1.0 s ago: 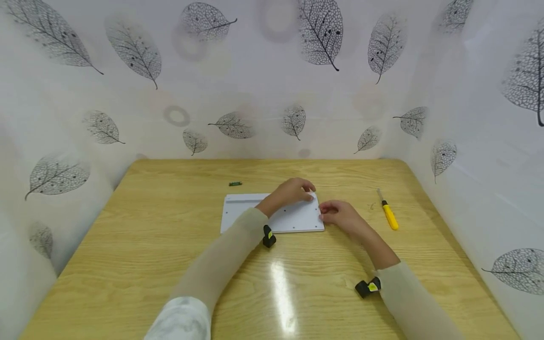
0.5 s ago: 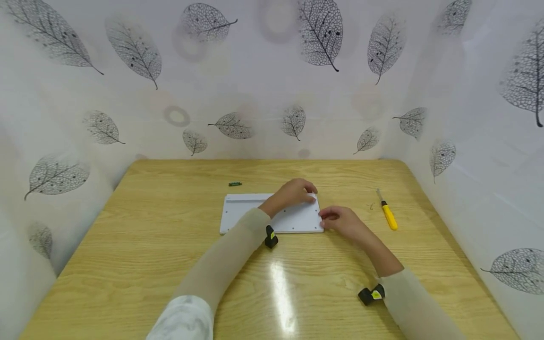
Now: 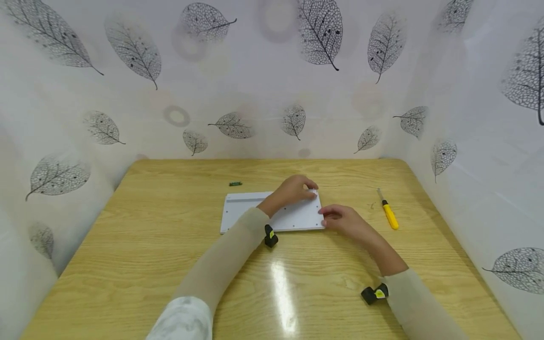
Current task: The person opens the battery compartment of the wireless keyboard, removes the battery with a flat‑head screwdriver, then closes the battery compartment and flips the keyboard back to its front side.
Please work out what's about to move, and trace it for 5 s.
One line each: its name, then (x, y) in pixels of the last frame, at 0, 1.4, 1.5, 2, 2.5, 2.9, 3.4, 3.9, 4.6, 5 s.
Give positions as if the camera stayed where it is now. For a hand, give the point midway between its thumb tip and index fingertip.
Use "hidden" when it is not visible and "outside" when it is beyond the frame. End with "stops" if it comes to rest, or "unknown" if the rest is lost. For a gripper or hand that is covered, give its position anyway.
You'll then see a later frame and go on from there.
white wireless keyboard: (274, 212) (280, 196) (281, 195) (285, 188) (289, 184) (297, 182) (313, 178) (319, 176) (311, 177) (311, 177)
left hand: (317, 193) (313, 162) (312, 160) (310, 151) (310, 140) (312, 134) (316, 127) (316, 128) (302, 129) (305, 138)
right hand: (320, 218) (325, 191) (325, 188) (324, 179) (326, 168) (330, 161) (335, 153) (332, 151) (314, 156) (315, 159)

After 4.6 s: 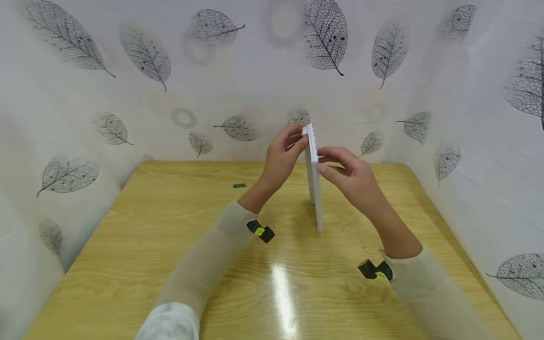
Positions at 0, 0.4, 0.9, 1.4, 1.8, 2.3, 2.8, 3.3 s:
white wireless keyboard: (314, 178) (315, 179) (312, 181) (306, 183) (301, 184) (292, 188) (282, 193) (279, 200)
left hand: (307, 132) (310, 140) (307, 152) (294, 158) (284, 161) (263, 170) (243, 182) (231, 196)
right hand: (318, 158) (319, 161) (316, 167) (309, 179) (306, 186) (307, 197) (308, 202) (314, 200)

